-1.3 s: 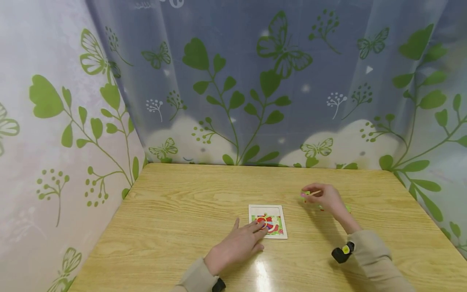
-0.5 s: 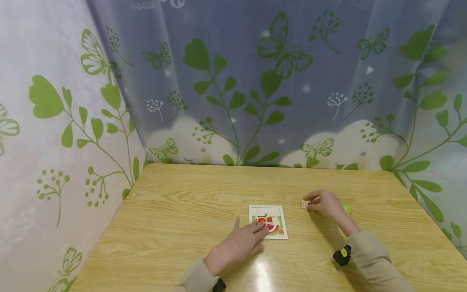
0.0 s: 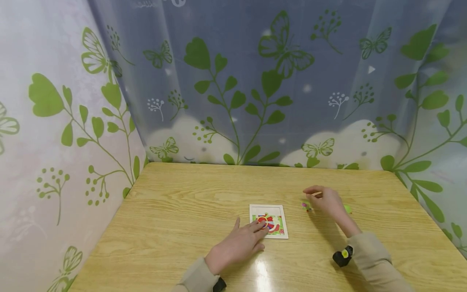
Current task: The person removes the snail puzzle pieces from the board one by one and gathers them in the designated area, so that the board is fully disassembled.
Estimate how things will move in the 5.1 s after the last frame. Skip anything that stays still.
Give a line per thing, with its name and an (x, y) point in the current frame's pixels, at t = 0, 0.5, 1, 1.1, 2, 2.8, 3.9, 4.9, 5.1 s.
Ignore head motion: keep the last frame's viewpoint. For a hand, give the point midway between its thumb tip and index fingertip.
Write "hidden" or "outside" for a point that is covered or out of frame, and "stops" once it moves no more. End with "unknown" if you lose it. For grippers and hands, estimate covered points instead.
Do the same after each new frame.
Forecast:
pale green puzzle piece with red tab: (278, 221) (278, 221) (278, 221) (278, 221) (278, 221) (277, 219) (281, 213) (314, 213) (325, 216)
thin wooden toothpick: (315, 194) (302, 198) (292, 203) (289, 204) (282, 215) (284, 211) (292, 207) (327, 211) (339, 214)
right hand: (301, 192) (293, 195) (284, 201) (283, 203) (277, 212) (276, 211) (280, 205) (312, 206) (323, 209)

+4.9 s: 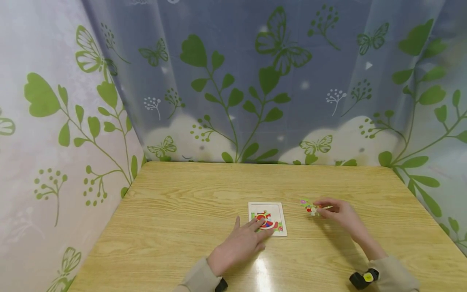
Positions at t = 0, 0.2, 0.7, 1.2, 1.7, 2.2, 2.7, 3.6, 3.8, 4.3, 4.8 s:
pale green puzzle piece with red tab: (312, 210) (323, 213) (344, 217) (346, 220) stops
thin wooden toothpick: (325, 208) (337, 210) (359, 215) (361, 217) (361, 217) (357, 209) (342, 203) (289, 200) (283, 202) (278, 204) (272, 206)
right hand: (311, 203) (321, 205) (340, 211) (342, 215) (342, 213) (339, 204) (326, 197) (281, 196) (274, 198) (265, 204) (264, 204)

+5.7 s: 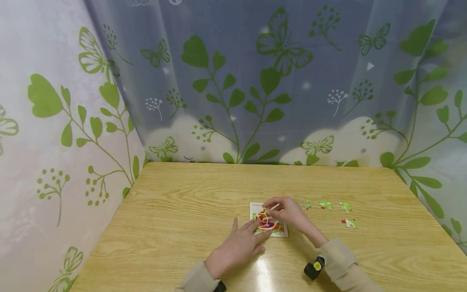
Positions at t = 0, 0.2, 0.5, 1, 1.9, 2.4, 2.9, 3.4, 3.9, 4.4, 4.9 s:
red and yellow spiral puzzle piece: (266, 216) (269, 212) (280, 211) (306, 208) (328, 217) stops
thin wooden toothpick: (274, 207) (277, 204) (288, 202) (316, 202) (339, 210) (340, 209) (336, 205) (318, 201) (301, 204) (284, 207) (268, 210)
right hand: (264, 207) (268, 203) (278, 200) (301, 198) (324, 208) (324, 207) (320, 199) (304, 195) (280, 197) (265, 203) (259, 206)

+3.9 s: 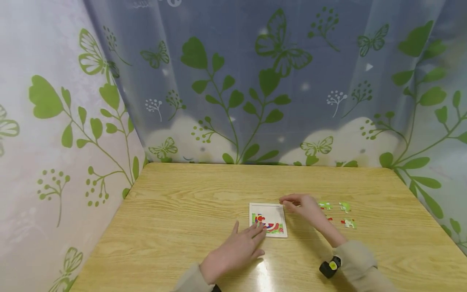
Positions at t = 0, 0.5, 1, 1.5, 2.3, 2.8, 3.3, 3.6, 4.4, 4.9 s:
green-edged puzzle piece with red patch: (258, 218) (258, 218) (258, 218) (258, 218) (262, 210) (276, 208) (294, 209) (307, 210) (308, 217) (308, 219)
thin wooden toothpick: (301, 205) (284, 207) (267, 210) (266, 210) (271, 205) (285, 203) (305, 206) (317, 207) stops
right hand: (279, 198) (264, 203) (259, 206) (258, 210) (261, 204) (273, 201) (291, 203) (302, 204) (303, 212) (304, 208)

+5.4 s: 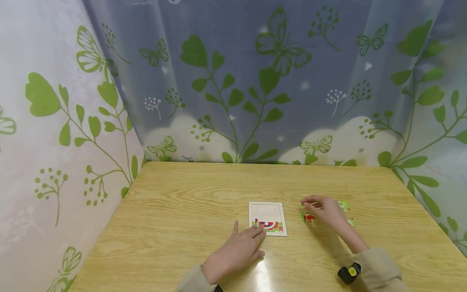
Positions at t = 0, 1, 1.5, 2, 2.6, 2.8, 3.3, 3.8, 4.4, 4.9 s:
red and green corner puzzle piece: (279, 227) (279, 227) (279, 227) (278, 227) (278, 226) (278, 226) (279, 221) (286, 212) (300, 211) (323, 212)
thin wooden toothpick: (311, 204) hidden hidden (281, 214) (283, 215) (284, 215) (286, 213) (293, 207) (308, 207) (332, 208)
right hand: (298, 200) (275, 210) (274, 213) (273, 211) (275, 217) (274, 218) (275, 212) (281, 203) (295, 202) (316, 202)

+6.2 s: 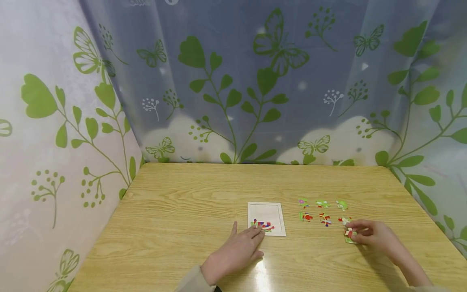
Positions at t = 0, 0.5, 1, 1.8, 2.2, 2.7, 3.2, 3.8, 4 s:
thin wooden toothpick: (361, 230) (361, 230) (357, 219) (321, 208) hidden hidden hidden (273, 216) (275, 218)
right hand: (342, 226) (343, 227) (338, 212) (307, 202) (289, 203) (272, 210) (267, 214) (266, 216) (266, 218)

